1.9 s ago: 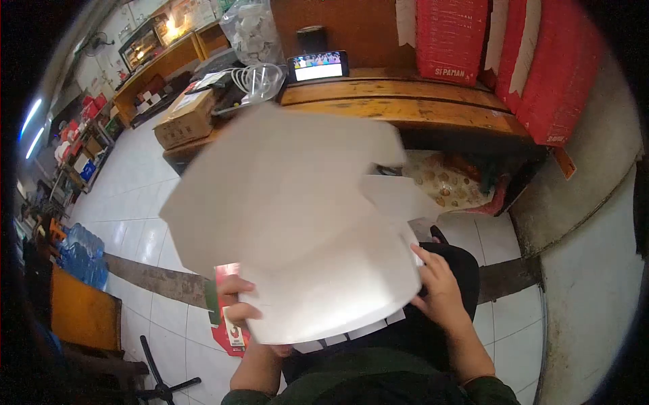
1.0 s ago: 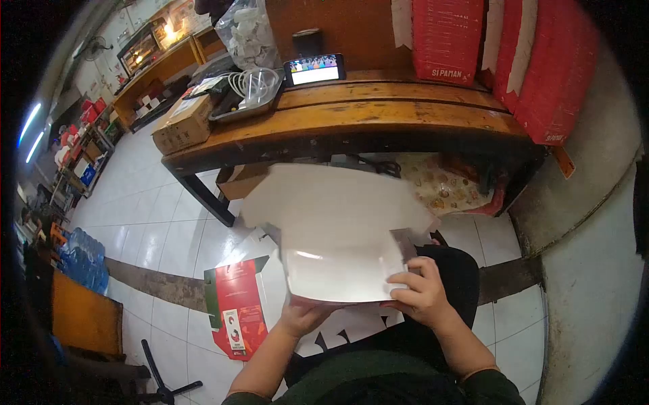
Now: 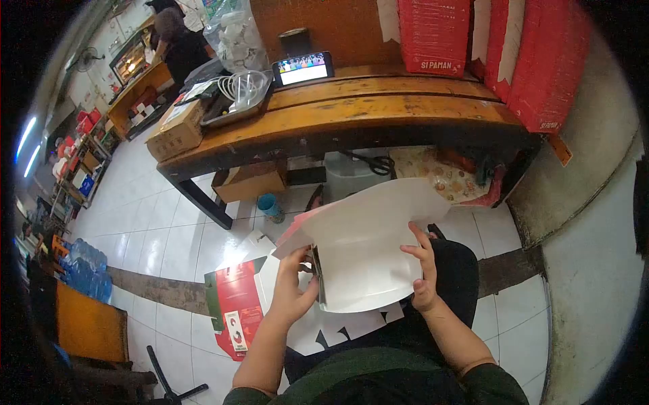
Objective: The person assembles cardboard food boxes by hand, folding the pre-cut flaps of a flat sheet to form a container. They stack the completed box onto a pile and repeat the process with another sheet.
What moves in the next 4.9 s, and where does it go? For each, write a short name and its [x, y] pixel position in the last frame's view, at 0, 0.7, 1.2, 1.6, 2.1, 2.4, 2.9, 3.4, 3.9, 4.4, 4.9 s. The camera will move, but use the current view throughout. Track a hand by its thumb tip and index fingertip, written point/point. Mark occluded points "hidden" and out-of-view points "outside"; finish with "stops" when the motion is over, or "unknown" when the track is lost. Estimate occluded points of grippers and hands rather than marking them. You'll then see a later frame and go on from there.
red, green and white cardboard food box: [365, 253] [364, 252] [359, 252] [474, 211] [517, 241] stops
stack of nested cardboard boxes: [355, 258] [361, 263] [356, 262] [458, 230] [506, 258] stops
red, green and white cardboard food box: [340, 326] [340, 326] [340, 326] [332, 291] [338, 292] [334, 292] [333, 298] [331, 298] [333, 296] [344, 281] [304, 245]
left hand: [314, 279]/[311, 251] [312, 260]/[306, 251] [317, 283]/[310, 257] [330, 243]/[315, 228] [333, 256]/[332, 237] [328, 252]/[330, 244] [325, 251]/[328, 244] [330, 254]/[332, 247] [339, 249]/[341, 237] [320, 265]/[329, 240] [361, 284]/[372, 270]
right hand: [418, 281]/[402, 246] [413, 275]/[405, 248] [391, 297]/[399, 262] [483, 274]/[497, 270] [505, 289]/[516, 282] [512, 269]/[526, 259] [484, 269]/[497, 258] [471, 277]/[483, 263] [439, 272]/[451, 247] [392, 304]/[390, 302] [411, 305]/[405, 288]

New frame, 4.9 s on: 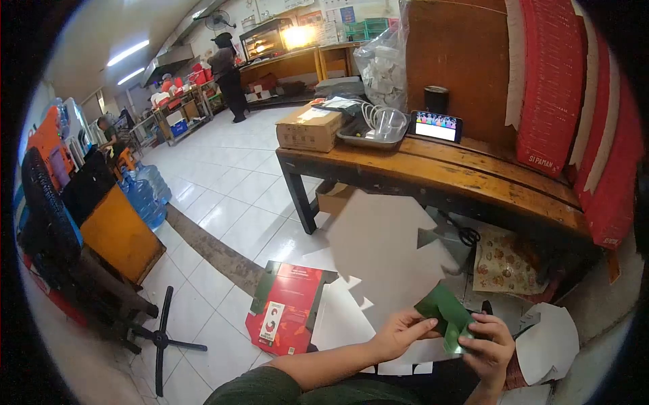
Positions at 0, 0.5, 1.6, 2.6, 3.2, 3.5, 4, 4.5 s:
red, green and white cardboard food box: [406, 273] [425, 287] [457, 325] [483, 309] [439, 297] [426, 332] [417, 315] [418, 292]
left hand: [432, 321]/[443, 315] [442, 328]/[452, 325] [431, 335]/[440, 318] [430, 353]/[430, 345] [416, 316]/[427, 278] [425, 311]/[433, 294] [441, 338]/[451, 318] [407, 332]/[420, 325]
right hand: [458, 354]/[463, 336] [462, 363]/[469, 351] [464, 321]/[472, 312] [500, 324]/[500, 308] [425, 362]/[430, 343] [448, 352]/[473, 320] [445, 346]/[456, 335] [445, 325]/[456, 313]

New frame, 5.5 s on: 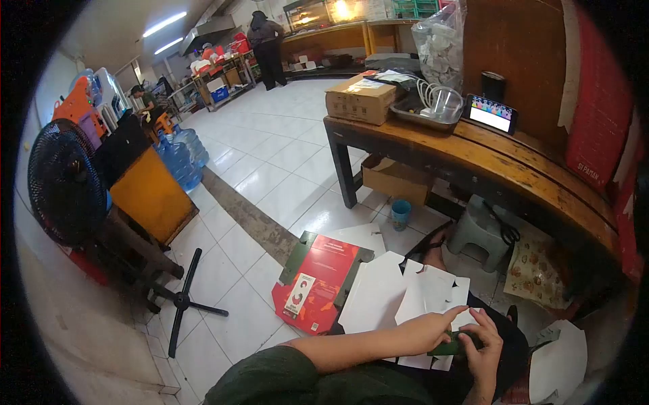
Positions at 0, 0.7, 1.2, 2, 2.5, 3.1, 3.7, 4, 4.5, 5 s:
red, green and white cardboard food box: [558, 362] [558, 365] [590, 327] hidden hidden hidden hidden hidden hidden hidden
stack of nested cardboard boxes: [548, 372] [546, 372] [573, 340] [538, 341] [447, 262] [420, 325] [487, 301] [487, 299] [489, 306] [501, 308]
red, green and white cardboard food box: [434, 309] [463, 274] [385, 198] [505, 305] [530, 278] [480, 274] [492, 294] [486, 300] [488, 303] [496, 301]
left hand: [447, 338]/[464, 304] [430, 303]/[436, 288] [305, 281]/[313, 231] [418, 353]/[433, 327] [424, 335]/[434, 323] [415, 336]/[414, 324] [406, 322]/[407, 321] [414, 308]/[423, 279] [426, 283]/[427, 281] [432, 305]/[432, 285]
right hand: [460, 341]/[464, 329] [515, 402]/[526, 401] [556, 386]/[562, 388] [484, 374]/[516, 357] [489, 370]/[499, 369] [474, 356]/[484, 349] [500, 350]/[504, 310] [496, 351]/[502, 316] [497, 350]/[503, 323] [495, 352]/[500, 327]

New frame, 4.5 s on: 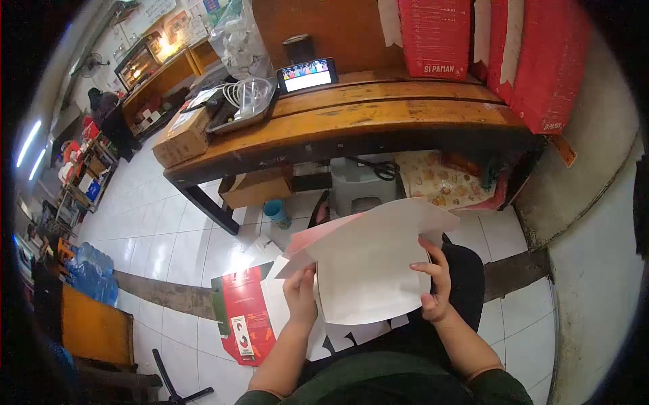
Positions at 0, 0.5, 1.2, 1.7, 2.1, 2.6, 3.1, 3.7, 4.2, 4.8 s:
stack of nested cardboard boxes: [360, 275] [369, 276] [494, 227] [517, 263] [514, 269] stops
red, green and white cardboard food box: [369, 265] [371, 263] [523, 199] [534, 240] [530, 245] stops
red, green and white cardboard food box: [340, 334] [340, 334] [339, 298] [338, 298] [338, 299] [336, 301] [336, 302] [346, 298] [340, 300] [341, 293]
left hand: [315, 271]/[316, 268] [327, 291]/[317, 272] [349, 242]/[332, 222] [343, 262]/[346, 250] [340, 263]/[345, 251] [338, 265]/[338, 254] [328, 260]/[338, 248] [326, 271]/[334, 258] [337, 282]/[330, 275] [355, 294]/[352, 273]
right hand: [423, 295]/[413, 265] [422, 299]/[413, 271] [512, 269]/[533, 268] [518, 286]/[531, 286] [525, 279]/[534, 273] [526, 269]/[539, 259] [504, 269]/[512, 257] [402, 282]/[405, 254] [412, 280]/[415, 262] [423, 292]/[423, 286]

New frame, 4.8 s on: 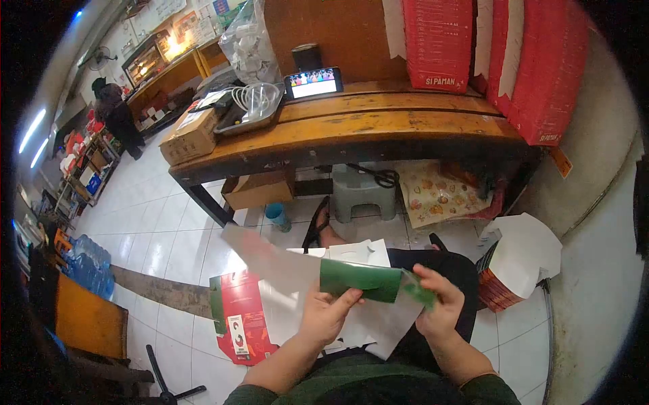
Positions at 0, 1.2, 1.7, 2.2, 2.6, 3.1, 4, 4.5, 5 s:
red, green and white cardboard food box: [340, 289] [403, 272] [386, 261] [380, 280] [368, 279] [352, 281] [343, 263] [360, 266] [360, 280]
left hand: [353, 292]/[351, 272] [368, 303]/[368, 290] [373, 308]/[376, 288] [356, 302]/[353, 293] [356, 289]/[351, 257] [354, 280]/[351, 257] [372, 290]/[375, 280] [368, 300]/[366, 273] [373, 308]/[371, 275]
right hand: [418, 292]/[418, 286] [415, 272]/[411, 257] [391, 290]/[391, 283] [416, 270]/[411, 241] [392, 306]/[395, 271] [382, 308]/[389, 272] [386, 295]/[392, 265] [391, 291]/[396, 276] [391, 297]/[391, 285]

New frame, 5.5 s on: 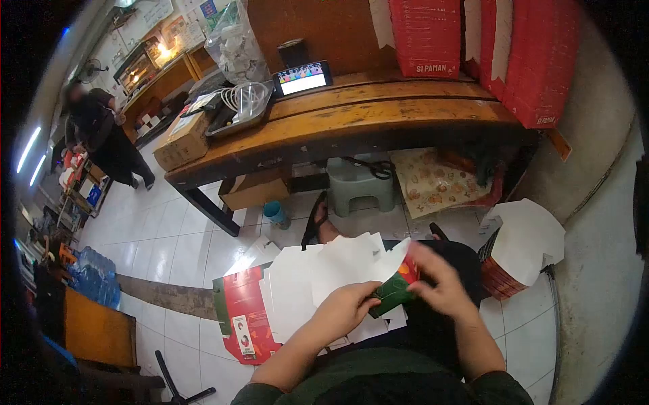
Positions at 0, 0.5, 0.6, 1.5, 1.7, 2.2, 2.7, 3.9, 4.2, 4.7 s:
stack of nested cardboard boxes: [509, 262] [511, 263] [511, 260] [393, 255] [439, 232] [311, 247] [320, 265] [391, 270] stops
red, green and white cardboard food box: [526, 239] [527, 238] [527, 234] [391, 240] hidden hidden hidden hidden hidden hidden
red, green and white cardboard food box: [370, 273] [335, 252] [332, 255] [281, 240] [346, 258] [408, 212] [383, 253] [392, 263] [385, 261] [384, 260]
left hand: [377, 305]/[381, 285] [335, 291]/[334, 274] [327, 288]/[325, 269] [259, 342]/[237, 322] [310, 325]/[298, 324] [339, 323]/[341, 301] [330, 312]/[323, 307] [342, 260]/[338, 255] [333, 256]/[326, 250] [330, 291]/[333, 257]
right hand: [409, 286]/[409, 256] [518, 289]/[524, 285] [519, 287]/[525, 286] [413, 310]/[420, 293] [418, 315]/[442, 257] [425, 311]/[435, 303] [410, 320]/[428, 303] [438, 293]/[426, 271] [403, 318]/[422, 289] [409, 321]/[424, 275]

